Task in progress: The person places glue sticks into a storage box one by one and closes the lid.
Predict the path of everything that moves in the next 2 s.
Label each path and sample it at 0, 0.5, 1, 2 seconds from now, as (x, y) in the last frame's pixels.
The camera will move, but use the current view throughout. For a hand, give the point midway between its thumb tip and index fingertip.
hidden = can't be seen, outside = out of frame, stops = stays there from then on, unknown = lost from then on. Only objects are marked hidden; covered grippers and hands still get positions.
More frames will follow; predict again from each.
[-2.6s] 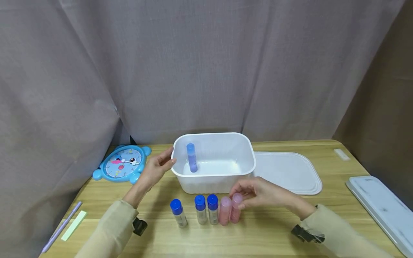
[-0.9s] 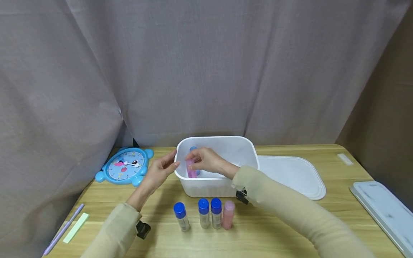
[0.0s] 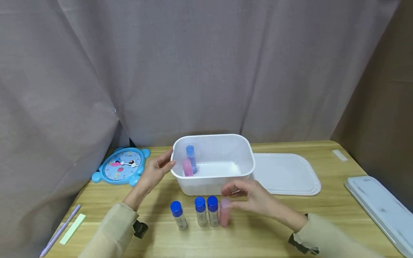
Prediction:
pink glue stick: (225, 213) (229, 212) (231, 176) (205, 159)
right hand: (231, 198) (233, 203) (240, 159) (211, 150)

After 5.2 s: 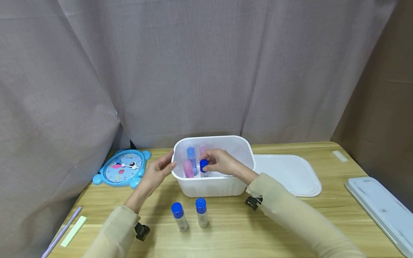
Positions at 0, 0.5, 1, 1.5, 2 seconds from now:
clear glue stick with dark blue cap: (202, 213) (202, 213) (202, 213) (214, 182) (223, 149)
right hand: (209, 165) (209, 164) (205, 206) (223, 165) (232, 138)

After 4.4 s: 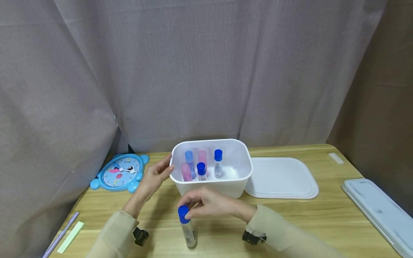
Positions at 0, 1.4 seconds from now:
clear glue stick with dark blue cap: (187, 226) (221, 168)
right hand: (190, 211) (228, 159)

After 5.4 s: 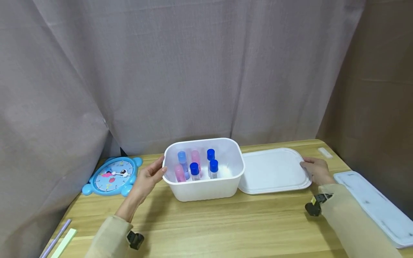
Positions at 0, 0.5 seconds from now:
white storage box lid: (274, 171) (289, 151)
right hand: (308, 161) (328, 142)

